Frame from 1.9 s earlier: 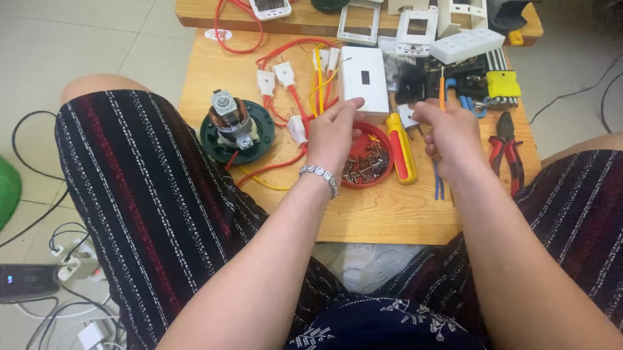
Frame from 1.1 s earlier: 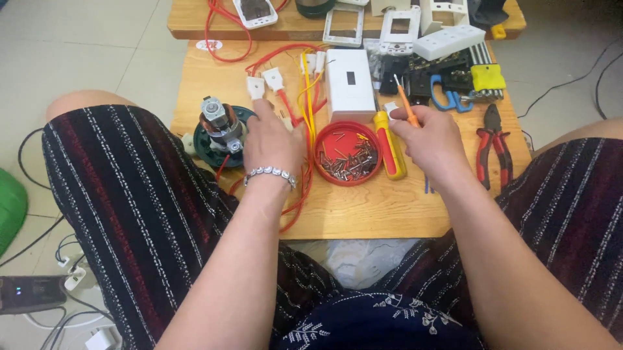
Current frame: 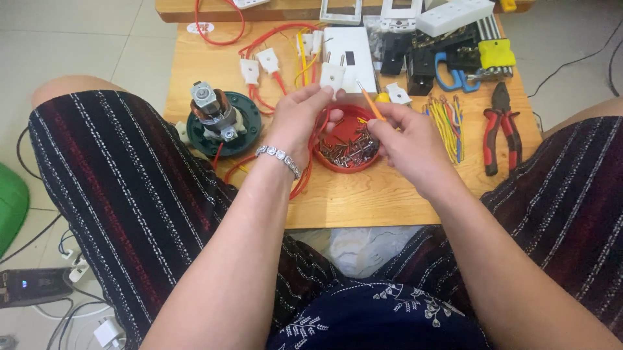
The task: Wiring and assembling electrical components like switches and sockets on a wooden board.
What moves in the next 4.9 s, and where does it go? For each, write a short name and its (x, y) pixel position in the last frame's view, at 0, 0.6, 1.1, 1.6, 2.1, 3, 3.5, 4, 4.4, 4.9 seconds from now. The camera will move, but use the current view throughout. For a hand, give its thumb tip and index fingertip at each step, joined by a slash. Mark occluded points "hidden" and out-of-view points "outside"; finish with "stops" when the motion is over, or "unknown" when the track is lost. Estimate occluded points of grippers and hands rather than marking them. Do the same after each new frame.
thin orange screwdriver: (377, 113) (359, 115) (363, 131) (366, 133) (369, 135) (364, 130) stops
white two-pin plug body: (332, 78) (334, 88) (335, 93) (339, 98) stops
red power cord with plug pins: (305, 180) (303, 183) (247, 160) stops
left hand: (330, 88)/(319, 88) (335, 99)/(329, 88) (333, 107)/(327, 94) (336, 113)/(335, 96) (337, 117)/(334, 99) stops
right hand: (372, 126)/(371, 112) (366, 121)/(360, 115) (367, 122)/(353, 125) (370, 124)/(358, 130) (370, 124)/(361, 133) (361, 143)/(361, 129) (367, 145)/(364, 124) (368, 138)/(363, 129) (365, 136)/(361, 126) (372, 134)/(363, 128)

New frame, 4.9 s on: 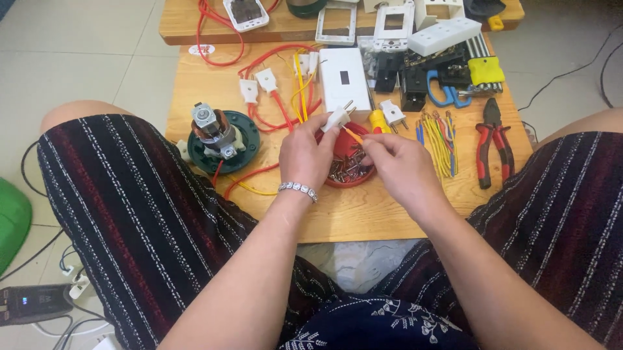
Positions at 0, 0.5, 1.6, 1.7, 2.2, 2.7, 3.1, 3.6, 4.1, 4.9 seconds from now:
thin orange screwdriver: (362, 143) (361, 144) (367, 147) (365, 145) (363, 146) (362, 145) (364, 145) (364, 146) (366, 147) (373, 149)
left hand: (334, 131)/(330, 118) (335, 131)/(331, 119) (335, 131)/(330, 120) (336, 132)/(331, 120) (336, 132)/(331, 120) (334, 132)/(332, 119) (335, 133)/(332, 119) (334, 132)/(330, 119) (334, 133)/(331, 119) (343, 142)/(336, 134)
right hand: (369, 149)/(360, 143) (367, 148)/(356, 152) (364, 161)/(360, 140) (363, 155)/(362, 142) (363, 156)/(359, 139) (365, 154)/(360, 141) (364, 158)/(362, 142) (368, 158)/(359, 139) (365, 163)/(361, 140) (382, 160)/(372, 145)

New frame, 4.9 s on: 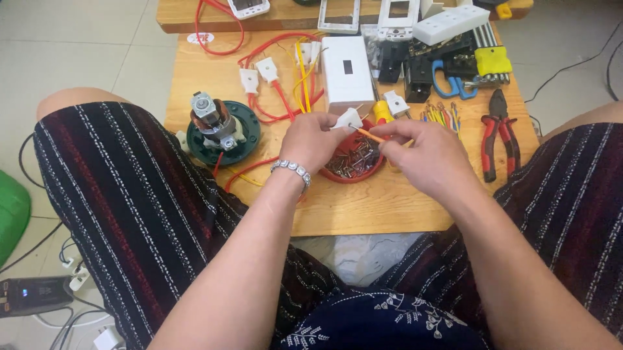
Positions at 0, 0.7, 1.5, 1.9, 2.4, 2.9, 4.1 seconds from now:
thin orange screwdriver: (379, 140) (380, 140) (382, 139) (384, 141) (382, 148) (387, 145) (375, 154)
white two-pin plug body: (349, 121) (350, 121) (346, 114) (336, 105) (326, 97) stops
left hand: (347, 133)/(340, 126) (350, 133)/(342, 127) (335, 129)/(343, 110) (336, 117)/(332, 103) (332, 109)/(321, 101) stops
right hand: (388, 152)/(378, 137) (391, 151)/(379, 137) (392, 152)/(383, 138) (392, 156)/(385, 141) (386, 156)/(384, 149) (387, 153)/(383, 142) (376, 162)/(371, 153)

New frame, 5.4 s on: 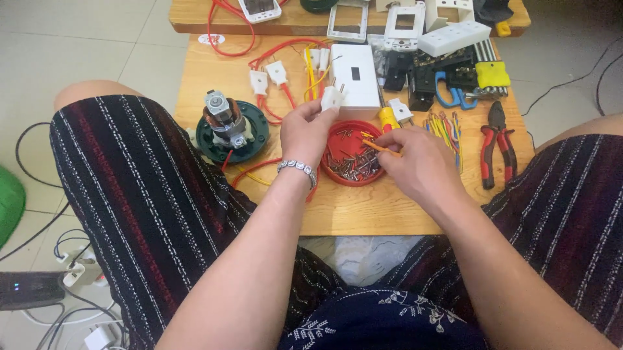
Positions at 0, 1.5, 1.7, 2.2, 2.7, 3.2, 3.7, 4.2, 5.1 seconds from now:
thin orange screwdriver: (383, 149) (405, 118) (405, 117) (407, 117) (408, 115) (408, 113) (442, 110) (374, 129) (358, 145)
white two-pin plug body: (331, 98) (378, 128) (378, 127) (379, 128) (380, 125) (365, 112) (353, 105) (334, 103) (341, 120)
white plug cover half: hidden hidden hidden hidden hidden (380, 126) (416, 134) stops
red power cord with plug pins: (258, 164) (274, 159) (274, 158) (270, 160) (267, 162) (266, 162) (261, 161) (325, 145) (346, 160)
left hand: (336, 112)/(325, 105) (373, 152)/(374, 122) (373, 151)/(374, 121) (373, 149)/(372, 121) (372, 142)/(371, 120) (356, 120)/(358, 110) (345, 112)/(343, 101) (330, 78)/(349, 95) (346, 93)/(359, 90)
right hand: (385, 157)/(380, 149) (382, 120)/(388, 128) (383, 121)/(387, 128) (384, 121)/(390, 131) (383, 123)/(392, 131) (387, 117)/(391, 117) (427, 115)/(438, 105) (382, 134)/(372, 121) (361, 145)/(348, 126)

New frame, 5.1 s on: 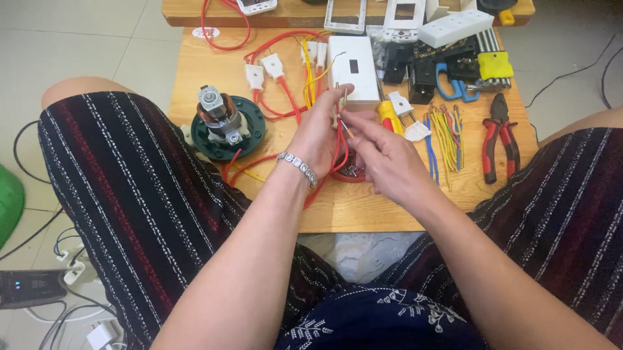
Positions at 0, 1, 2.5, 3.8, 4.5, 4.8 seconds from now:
thin orange screwdriver: (354, 140) (348, 145) (362, 167) hidden (351, 133) (370, 130)
red power cord with plug pins: (343, 156) (344, 161) (342, 162) (343, 166) (337, 162) (323, 162)
tiny white cord clamp: hidden hidden hidden hidden (341, 114) (364, 117)
left hand: (341, 87)/(355, 84) (344, 105)/(346, 103) (309, 71)/(343, 103) (328, 92)/(331, 108) (307, 95)/(314, 107) (291, 87)/(297, 95)
right hand: (357, 140)/(344, 121) (355, 148)/(339, 126) (352, 145)/(338, 123) (351, 151)/(331, 131) (356, 132)/(340, 110) (375, 134)/(369, 117)

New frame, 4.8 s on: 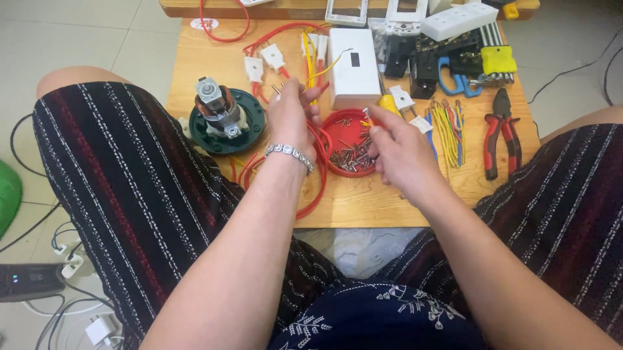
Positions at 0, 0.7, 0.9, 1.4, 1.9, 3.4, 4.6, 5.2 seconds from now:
thin orange screwdriver: (372, 124) (365, 130) (366, 136) (372, 152) (381, 143) (424, 121) (514, 124) (507, 110)
red power cord with plug pins: (323, 157) (330, 153) (333, 153) (339, 155) (350, 151) (329, 157) stops
yellow and red screwdriver: (390, 107) (390, 107) (390, 107) (390, 107) (390, 107) (393, 130) (482, 119) (477, 118)
tiny white cord clamp: (366, 112) (355, 123) stops
left hand: (291, 80)/(297, 88) (305, 81)/(308, 87) (306, 80)/(311, 86) (300, 58)/(345, 85) (317, 54)/(353, 75) (320, 82)/(316, 92) (316, 83)/(324, 84) (317, 100)/(323, 83)
right hand: (377, 129)/(371, 112) (370, 133)/(363, 117) (368, 127)/(362, 124) (343, 137)/(340, 138) (354, 128)/(350, 123) (396, 126)/(409, 130) (486, 120)/(492, 132) (480, 111)/(495, 107)

